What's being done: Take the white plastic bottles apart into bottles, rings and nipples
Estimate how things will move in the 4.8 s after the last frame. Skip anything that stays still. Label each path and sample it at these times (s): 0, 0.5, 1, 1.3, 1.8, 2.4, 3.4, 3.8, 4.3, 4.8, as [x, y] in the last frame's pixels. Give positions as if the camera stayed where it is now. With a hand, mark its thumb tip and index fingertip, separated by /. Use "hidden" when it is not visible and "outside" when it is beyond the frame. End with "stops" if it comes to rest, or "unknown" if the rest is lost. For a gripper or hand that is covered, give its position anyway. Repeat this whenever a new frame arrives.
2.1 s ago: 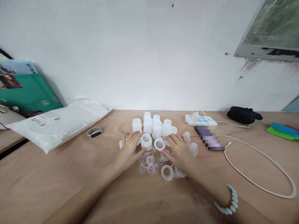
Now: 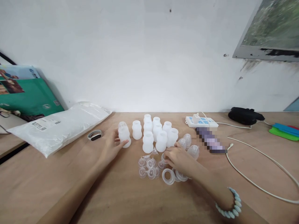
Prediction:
translucent screw ring: [165, 158] [166, 156] [165, 154] [165, 152] [154, 154] [152, 157] [151, 163] stops
clear silicone nipple: hidden hidden [146, 159] [145, 159] [146, 155] [149, 158] [155, 163] [154, 164] [155, 166] [159, 165]
left hand: [129, 138]/[123, 129] [123, 137]/[114, 124] [145, 161]/[150, 164] [145, 161]/[148, 165] [147, 156]/[146, 159] [153, 162]/[154, 162] [157, 173]/[156, 157] [153, 171]/[153, 157] [153, 174]/[156, 159] [154, 169]/[153, 154]
right hand: [166, 158]/[167, 163] [167, 158]/[170, 163] [164, 155]/[167, 158] [163, 155]/[165, 157] [156, 161]/[159, 163] [157, 160]/[156, 160] [158, 167]/[168, 174] [160, 167]/[170, 175] [159, 166]/[168, 176] [151, 173]/[153, 159]

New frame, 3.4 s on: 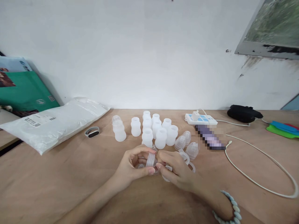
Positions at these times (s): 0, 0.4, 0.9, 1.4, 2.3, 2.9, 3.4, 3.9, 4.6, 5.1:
white plastic bottle: [135, 127] [135, 127] [135, 127] [135, 127] [137, 127] [138, 143] [143, 157] [144, 159] [135, 167] [140, 160]
translucent screw ring: [150, 160] [147, 158] [147, 161] [149, 159] [154, 158] [155, 153] [155, 156] [155, 153] [152, 156] [156, 156]
clear silicone nipple: [154, 161] [154, 161] [154, 164] [158, 162] [161, 159] [162, 155] [161, 157] [161, 151] [158, 155] [161, 154]
left hand: [156, 171]/[156, 154] [152, 168]/[153, 154] [153, 171]/[155, 157] [153, 167]/[152, 151] [136, 128]/[134, 125] [136, 147]/[136, 142] [145, 163]/[147, 141] [145, 166]/[151, 143] [144, 170]/[152, 152] [149, 173]/[152, 151]
right hand: [157, 164]/[167, 172] [159, 164]/[170, 172] [159, 163]/[167, 173] [151, 170]/[152, 156] [153, 168]/[153, 150] [156, 162]/[154, 146] [156, 165]/[152, 148] [158, 161]/[156, 148] [159, 161]/[152, 152] [155, 164]/[152, 150]

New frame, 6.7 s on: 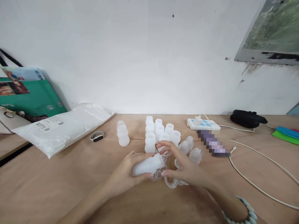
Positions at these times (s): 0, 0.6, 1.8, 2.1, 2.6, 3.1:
white plastic bottle: [147, 166] [148, 172] [149, 173] [153, 172] [150, 166] [146, 165]
translucent screw ring: [159, 161] [162, 167] [162, 166] [163, 167] [161, 161] [159, 157]
clear silicone nipple: [165, 159] hidden [169, 165] [170, 166] [167, 158] [165, 155]
clear dome cap: [184, 147] [184, 147] [184, 147] [184, 147] [183, 147] [189, 131]
left hand: [152, 175]/[156, 156] [154, 181]/[157, 158] [154, 179]/[158, 158] [154, 176]/[161, 160] [148, 170]/[154, 155] [149, 167]/[151, 153]
right hand: [161, 170]/[157, 147] [161, 162]/[158, 153] [158, 176]/[157, 161] [157, 169]/[163, 166] [182, 139]/[182, 138] [190, 135]/[189, 128]

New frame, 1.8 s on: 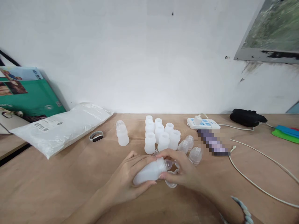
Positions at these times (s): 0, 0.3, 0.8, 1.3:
white plastic bottle: [149, 172] [153, 172] [150, 166] [146, 165]
translucent screw ring: [162, 166] [163, 166] [160, 160] [159, 157]
clear silicone nipple: [169, 164] [170, 165] [167, 158] [165, 154]
clear dome cap: [183, 146] [183, 146] [183, 147] [189, 130]
left hand: [154, 178]/[158, 157] [154, 176]/[161, 159] [148, 170]/[154, 154] [148, 167]/[151, 152]
right hand: [158, 175]/[156, 161] [157, 168]/[163, 166] [182, 138]/[182, 137] [190, 134]/[189, 127]

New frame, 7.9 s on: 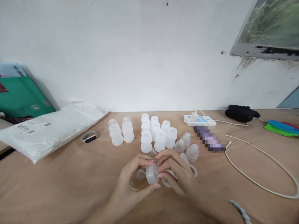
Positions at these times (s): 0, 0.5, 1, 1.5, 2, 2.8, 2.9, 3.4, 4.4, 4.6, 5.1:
white plastic bottle: [146, 142] [146, 142] [146, 142] [146, 141] [147, 159] [145, 176] [144, 179] [145, 180] [149, 183] [152, 180] [151, 173]
translucent screw ring: [151, 174] [150, 174] [152, 172] [161, 160] [164, 156] [162, 168] [161, 170] [161, 172] [165, 172] [165, 169] [163, 166]
clear silicone nipple: [156, 172] [158, 172] [159, 175] [166, 161] [169, 156] [167, 165] [167, 168] [167, 170] [172, 169] [172, 167] [170, 165]
left hand: [160, 185]/[155, 167] [157, 186]/[151, 167] [158, 188]/[157, 166] [150, 145]/[146, 135] [145, 165]/[155, 148] [151, 191]/[155, 168] [151, 194]/[155, 169] [152, 192]/[156, 176] [160, 197]/[163, 174] [156, 185]/[161, 163] [152, 176]/[158, 160]
right hand: [161, 171]/[160, 176] [166, 169]/[165, 175] [156, 182]/[151, 166] [162, 168]/[159, 154] [165, 162]/[161, 151] [158, 186]/[155, 156] [159, 183]/[155, 158] [159, 180]/[155, 159] [163, 185]/[162, 169] [162, 176]/[164, 169] [160, 171]/[160, 164]

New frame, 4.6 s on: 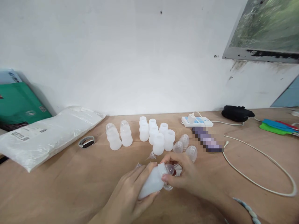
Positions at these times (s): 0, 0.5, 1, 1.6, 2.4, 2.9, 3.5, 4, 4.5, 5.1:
white plastic bottle: [150, 184] [149, 177] [145, 168] [144, 166] [144, 170] [125, 147] [126, 145] [126, 142] stops
translucent screw ring: [163, 172] [161, 169] [156, 163] [154, 159] [156, 161] [126, 137] stops
clear silicone nipple: [170, 169] [168, 167] [162, 160] [159, 156] [162, 158] [127, 131] stops
clear dome cap: [178, 147] [178, 147] [179, 148] [182, 137] [162, 158] [127, 132] stops
left hand: [154, 189]/[159, 166] [150, 180]/[156, 163] [145, 171]/[151, 155] [144, 169]/[147, 152] [148, 173]/[150, 154] [128, 147]/[124, 139] [130, 151]/[117, 147] [130, 150]/[132, 155] [146, 155]/[153, 159] [153, 155]/[151, 163]
right hand: [160, 179]/[163, 172] [158, 175]/[159, 167] [181, 143]/[180, 145] [186, 137]/[182, 132] [165, 159]/[160, 150] [168, 153]/[163, 150] [166, 158]/[162, 160] [169, 155]/[164, 160] [179, 157]/[176, 160] [174, 166]/[175, 165]

